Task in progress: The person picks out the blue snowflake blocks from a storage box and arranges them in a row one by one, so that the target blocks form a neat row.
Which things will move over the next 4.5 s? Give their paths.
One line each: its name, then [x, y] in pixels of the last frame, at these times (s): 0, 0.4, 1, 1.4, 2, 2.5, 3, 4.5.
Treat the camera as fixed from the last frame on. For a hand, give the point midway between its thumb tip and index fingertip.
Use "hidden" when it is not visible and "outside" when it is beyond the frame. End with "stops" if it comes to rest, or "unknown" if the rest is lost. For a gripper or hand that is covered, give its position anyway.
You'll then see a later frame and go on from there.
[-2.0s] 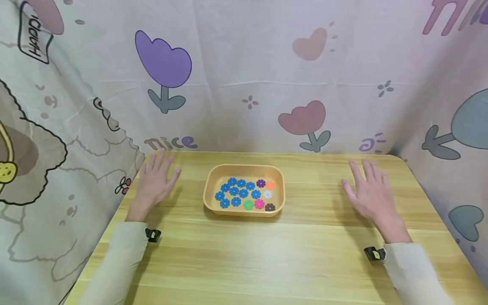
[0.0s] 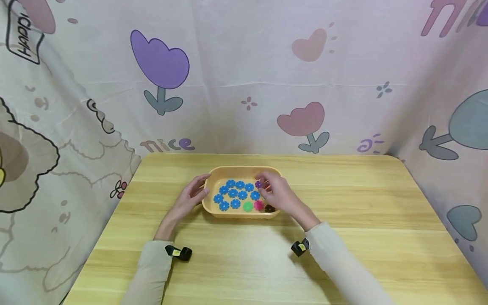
blue snowflake block: [255, 196] [255, 196] [254, 196] [253, 193] [262, 179] [287, 177] [293, 181] [292, 189]
right hand: [252, 185] [247, 190] [248, 196] [247, 197] [256, 178] [284, 174] [291, 180] [290, 191]

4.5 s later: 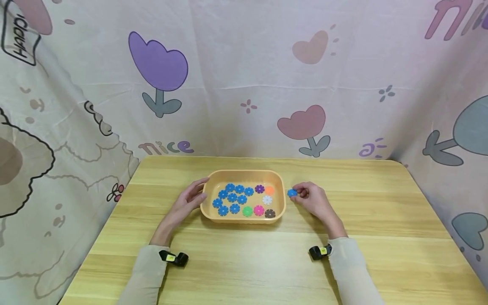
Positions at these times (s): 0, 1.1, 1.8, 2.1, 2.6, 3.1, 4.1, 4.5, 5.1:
blue snowflake block: [249, 191] [249, 191] [249, 191] [249, 191] [247, 193] [248, 186] [280, 180] [301, 183] [305, 192]
right hand: [290, 195] [279, 183] [248, 184] [243, 190] [243, 194] [243, 186] [277, 182] [296, 185] [302, 194]

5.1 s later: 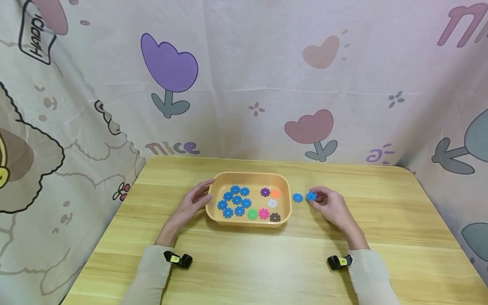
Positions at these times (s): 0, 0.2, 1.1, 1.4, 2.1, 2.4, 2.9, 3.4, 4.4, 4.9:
blue snowflake block: [246, 203] [246, 203] [246, 203] [246, 203] [246, 203] [246, 203] [246, 203] [246, 204] [255, 191] [275, 191]
right hand: [308, 198] [308, 199] [306, 199] [306, 199] [293, 186] [271, 188] [244, 196] [240, 205] [248, 191] [268, 192]

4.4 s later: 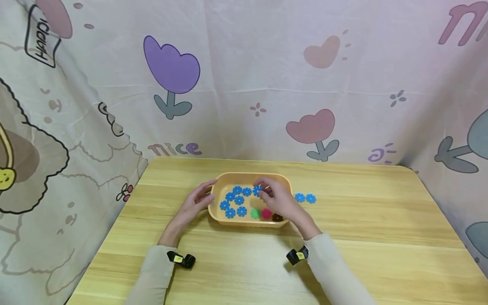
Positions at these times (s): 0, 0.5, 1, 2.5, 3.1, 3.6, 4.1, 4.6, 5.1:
blue snowflake block: [258, 191] [278, 190] [302, 191] [323, 199] stops
right hand: [251, 191] [270, 191] [297, 193] [320, 199] [318, 200] [319, 200] [321, 197] [311, 191] [285, 190]

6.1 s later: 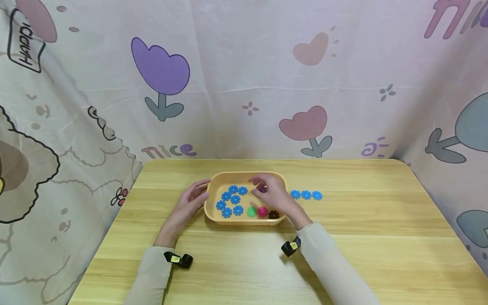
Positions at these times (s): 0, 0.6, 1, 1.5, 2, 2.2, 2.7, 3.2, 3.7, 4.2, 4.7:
blue snowflake block: [242, 191] [242, 191] [242, 193] [243, 195] [245, 189] [248, 187] [261, 181] [278, 182] [297, 184] [318, 185] [332, 189]
right hand: [245, 187] [237, 192] [236, 195] [236, 197] [238, 189] [242, 188] [255, 184] [274, 184] [293, 186] [313, 187] [328, 191]

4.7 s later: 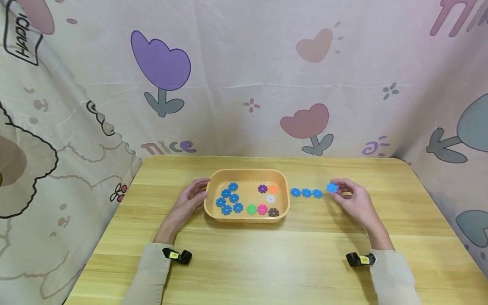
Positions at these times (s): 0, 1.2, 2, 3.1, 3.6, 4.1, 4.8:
right hand: [329, 190] [326, 194] [326, 195] [316, 184] [288, 187] [254, 192] [234, 202]

